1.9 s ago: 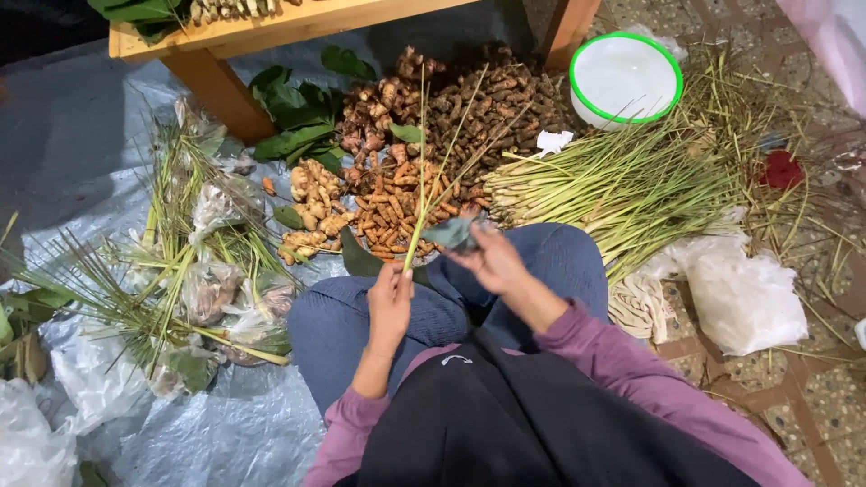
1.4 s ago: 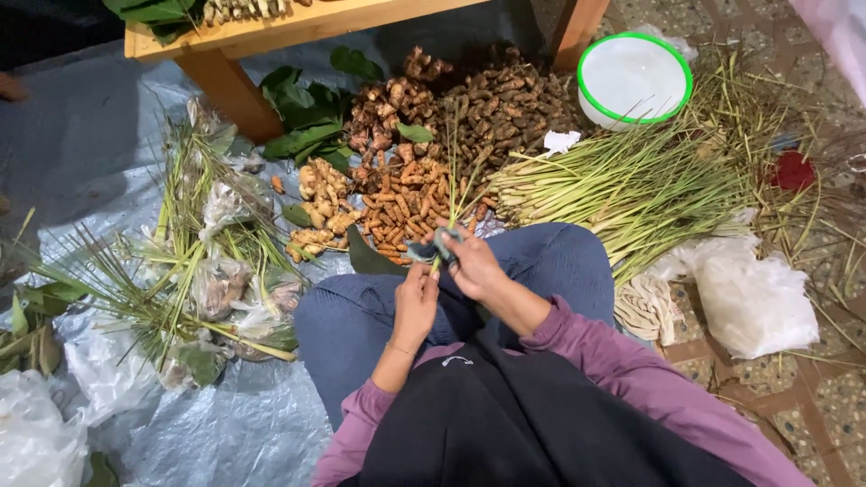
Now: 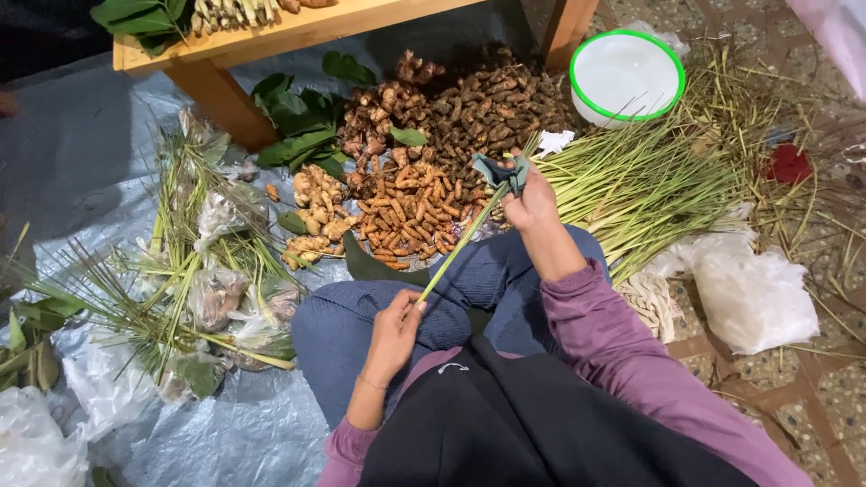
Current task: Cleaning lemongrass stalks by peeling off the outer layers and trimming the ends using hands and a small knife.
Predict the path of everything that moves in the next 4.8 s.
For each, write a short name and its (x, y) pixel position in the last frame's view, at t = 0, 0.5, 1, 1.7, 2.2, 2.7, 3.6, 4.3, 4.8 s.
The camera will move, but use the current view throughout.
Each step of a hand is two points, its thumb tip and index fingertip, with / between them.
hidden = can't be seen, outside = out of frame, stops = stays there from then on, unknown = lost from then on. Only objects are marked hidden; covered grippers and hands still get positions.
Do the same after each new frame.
blue-grey cloth: (503, 172) (529, 164) (577, 145) (438, 248) (467, 214) (509, 180) (565, 155) (453, 254) (466, 227)
lemongrass stalk: (498, 198) (509, 200) (428, 244) (451, 215) (476, 209) (501, 205) (507, 225) (446, 199) (470, 205)
left hand: (420, 305)/(427, 305) (417, 313)/(423, 311) (395, 306)/(401, 302) (435, 272)/(441, 271) (441, 282)/(448, 284) (434, 301)/(442, 299) (425, 315)/(431, 317) (434, 267)/(441, 266) (449, 283)/(457, 276)
right hand: (526, 162)/(518, 148) (552, 153)/(549, 144) (607, 145)/(601, 130) (431, 240)/(434, 223) (476, 194)/(472, 185) (536, 160)/(532, 146) (593, 142)/(596, 131) (460, 221)/(449, 232) (465, 207)/(464, 201)

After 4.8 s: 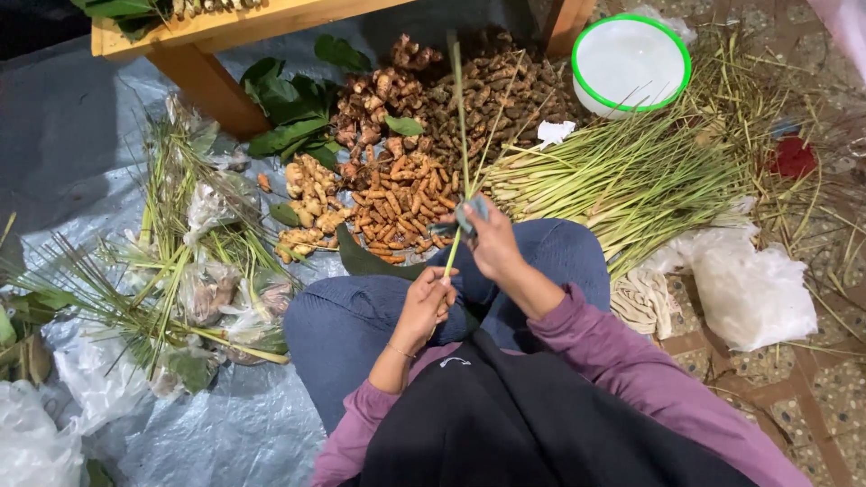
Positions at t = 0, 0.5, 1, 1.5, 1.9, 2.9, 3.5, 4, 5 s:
blue-grey cloth: (463, 221) (455, 234) (456, 237) (466, 222) (448, 249) (466, 214) (479, 203) (529, 169) (495, 215)
lemongrass stalk: (467, 198) (456, 191) (469, 138) (483, 124) (472, 119) (473, 180) (478, 187) (480, 214) (449, 185)
left hand: (446, 278)/(454, 271) (444, 275)/(453, 265) (442, 272)/(450, 259) (442, 266)/(452, 263) (433, 267)/(445, 272) (448, 279)/(458, 280) (443, 291)/(454, 292) (431, 308)/(441, 310) (420, 280)/(432, 283)
right hand: (462, 200)/(461, 194) (443, 217)/(443, 219) (441, 228)/(441, 224) (445, 210)/(446, 202) (426, 247)/(430, 233) (471, 196)/(462, 187) (487, 181)/(485, 176) (541, 152)/(551, 135) (524, 193)/(507, 187)

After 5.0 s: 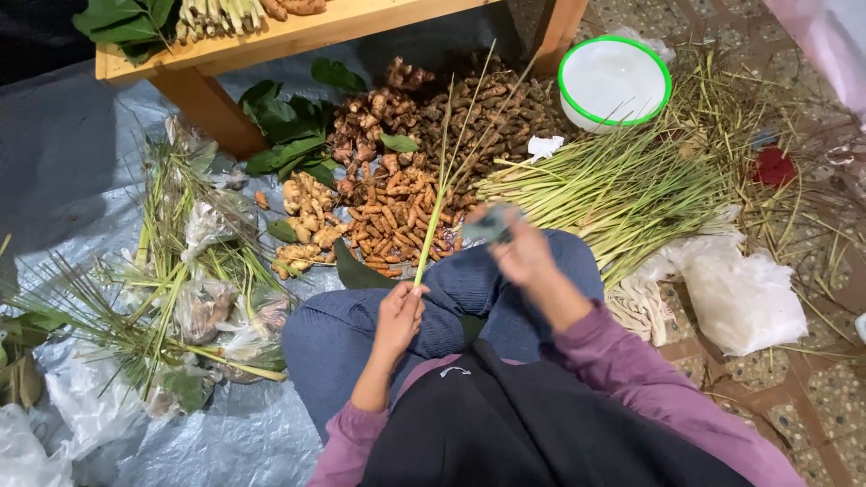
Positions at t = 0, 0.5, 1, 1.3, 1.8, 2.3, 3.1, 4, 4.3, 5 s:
blue-grey cloth: (487, 225) (468, 229) (515, 187) (550, 171) (574, 175) (517, 203) (504, 216) (502, 210) (494, 214) (525, 195)
lemongrass stalk: (441, 196) (479, 218) (497, 212) (495, 234) (450, 200) outside outside outside outside hidden
left hand: (415, 290)/(427, 292) (440, 297)/(450, 304) (419, 319)/(432, 321) (398, 339)/(411, 319) (344, 298)/(349, 270) (199, 33)/(190, 6) (246, 22)/outside (268, 30)/outside (335, 93)/(320, 67) (441, 265)/(447, 252)
right hand: (514, 203)/(498, 197) (474, 205)/(468, 201) (537, 163)/(528, 151) (580, 147)/(571, 135) (602, 173)/(594, 165) (543, 187)/(535, 178) (527, 199)/(522, 190) (521, 187)/(509, 181) (513, 189)/(501, 183) (521, 192)/(518, 179)

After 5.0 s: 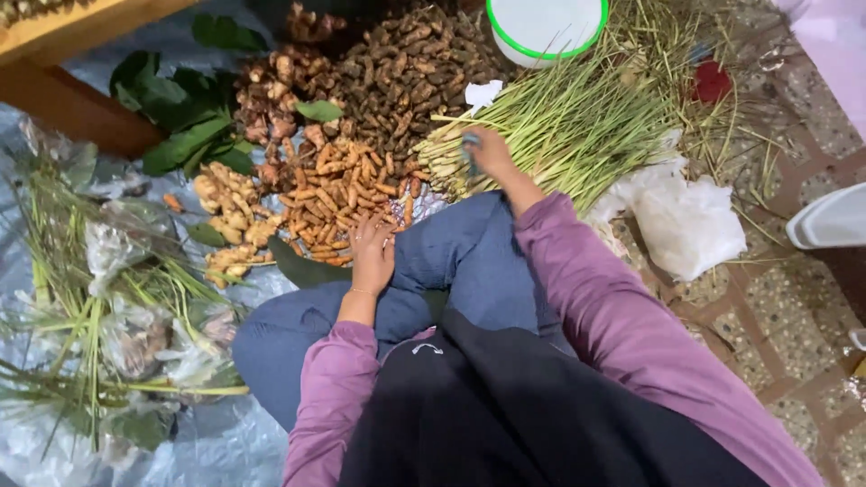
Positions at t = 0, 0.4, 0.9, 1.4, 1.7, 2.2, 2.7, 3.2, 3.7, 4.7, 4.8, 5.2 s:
blue-grey cloth: (470, 152) (487, 156) (483, 138) (417, 253) (425, 258) (413, 261) (414, 252) (437, 229) (428, 236) (434, 238) (440, 214) (435, 223)
lemongrass stalk: hidden hidden (515, 103) (425, 181) (400, 190) (426, 162) (433, 162) (457, 176) (443, 173) (447, 165) (458, 157) (469, 147)
left hand: (392, 242)/(397, 228) (390, 255)/(395, 242) (389, 255)/(396, 241) (403, 263)/(411, 249) (408, 292)/(408, 268) (412, 283)/(414, 280) (410, 287)/(418, 280) (419, 297)/(434, 289) (426, 293)/(423, 286) (420, 295)/(422, 282) (417, 291)/(419, 283) (415, 293)/(421, 271)
right hand: (465, 149)/(460, 135) (492, 163)/(481, 152) (484, 150)/(475, 140) (432, 251)/(406, 263) (432, 257)/(408, 261) (398, 273)/(392, 239) (399, 257)/(391, 230) (437, 202)/(416, 189) (421, 219)/(409, 206) (418, 210)/(415, 222) (434, 195)/(432, 206) (424, 207)/(422, 209)

